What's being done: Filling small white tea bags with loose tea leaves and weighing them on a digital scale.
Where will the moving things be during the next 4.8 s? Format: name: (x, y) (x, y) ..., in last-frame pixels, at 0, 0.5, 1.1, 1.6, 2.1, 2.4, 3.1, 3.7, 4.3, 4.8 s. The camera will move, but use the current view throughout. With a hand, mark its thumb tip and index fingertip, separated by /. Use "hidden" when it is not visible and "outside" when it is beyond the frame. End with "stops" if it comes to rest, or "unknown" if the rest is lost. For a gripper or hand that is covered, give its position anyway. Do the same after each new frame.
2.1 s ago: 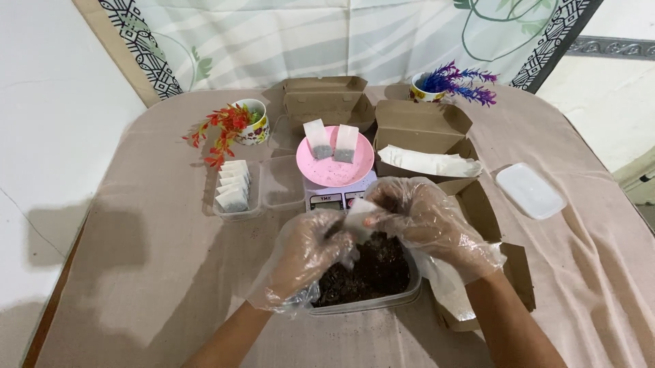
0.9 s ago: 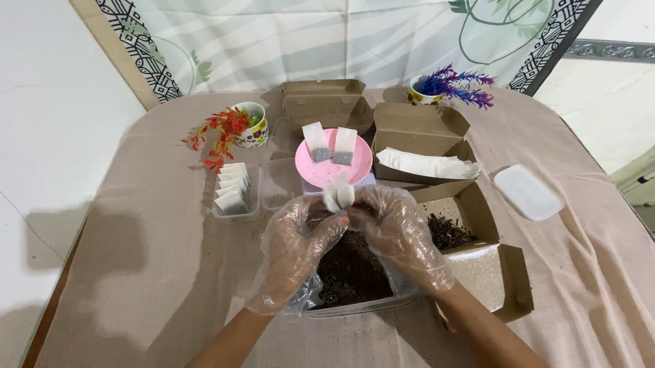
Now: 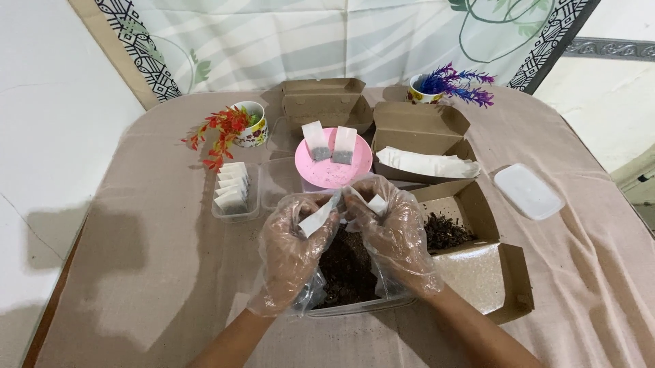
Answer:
filled white tea bag: (339, 204) (335, 207) (336, 190) (340, 196) (332, 215) (336, 214) (347, 163) (355, 151) stops
left hand: (336, 212)/(318, 212) (335, 210)/(320, 207) (332, 211)/(319, 190) (333, 205)/(323, 193) (336, 203)/(326, 218) (348, 216)/(331, 225) (339, 226)/(337, 228) (329, 213)/(329, 220) (318, 221)/(310, 228) (322, 208)/(316, 232)
right hand: (343, 194)/(343, 198) (335, 204)/(331, 205) (340, 199)/(341, 198) (344, 197)/(347, 206) (341, 233)/(336, 224) (352, 215)/(348, 210) (342, 161)/(347, 156) (376, 139)/(367, 144) (365, 253)/(367, 264) (417, 166)/(416, 167)

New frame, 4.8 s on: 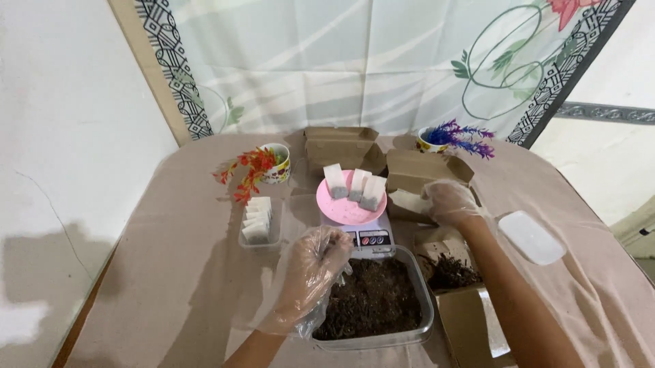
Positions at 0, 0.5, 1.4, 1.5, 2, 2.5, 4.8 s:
empty white tea bag: hidden hidden (374, 261) (374, 263) (378, 266) (380, 269) (350, 269)
left hand: (349, 239)/(343, 260) (346, 238)/(343, 254) (359, 251)/(358, 245) (351, 247)/(347, 254) (347, 240)/(357, 247) (365, 249)/(366, 251) (332, 250)/(342, 234)
right hand: (427, 206)/(426, 207) (433, 199)/(429, 208) (369, 238)/(375, 236) (360, 248)/(371, 243) (377, 251)/(378, 247) (391, 241)/(390, 246) (363, 258)/(351, 259)

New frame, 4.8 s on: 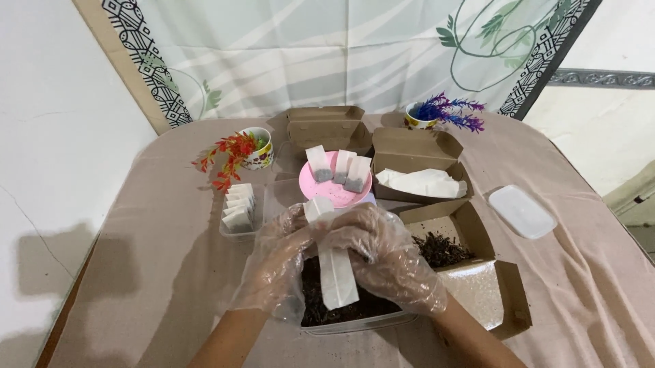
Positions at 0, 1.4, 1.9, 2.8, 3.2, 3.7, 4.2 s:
empty white tea bag: (332, 254) (339, 226) (340, 231) (345, 223) stops
left hand: (314, 234)/(323, 217) (324, 242)/(334, 224) (332, 219)/(327, 224) (352, 238)/(352, 223) (343, 236)/(343, 226) (337, 239)/(337, 228) (340, 233)/(344, 231)
right hand: (344, 242)/(331, 243) (345, 240)/(349, 232) (354, 228)/(362, 224) (356, 223)/(356, 227) (353, 232)/(350, 227) (351, 231)/(349, 236) (348, 232)/(348, 237)

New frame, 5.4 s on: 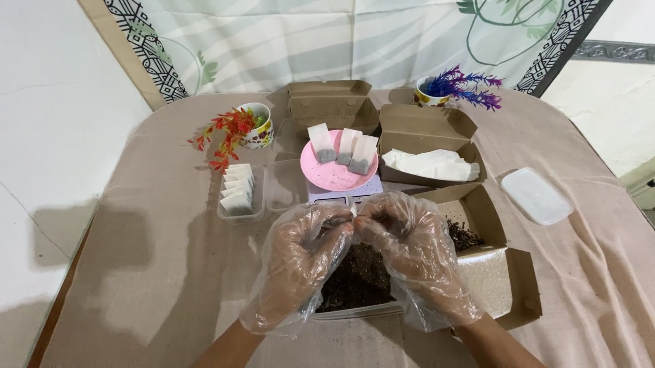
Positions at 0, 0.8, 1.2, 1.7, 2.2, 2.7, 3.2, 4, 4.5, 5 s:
left hand: (350, 226)/(353, 215) (345, 223)/(346, 226) (352, 232)/(349, 220) (346, 224)/(348, 223) (343, 225)/(346, 224) (347, 225)/(345, 221) stops
right hand: (357, 220)/(360, 228) (353, 223)/(359, 229) (353, 222)/(356, 223) (353, 219)/(356, 230) (353, 219)/(354, 226) (352, 222)/(352, 219) (352, 221)/(355, 219) (346, 227)/(354, 220) (356, 219)/(356, 220) (351, 224)/(354, 214)

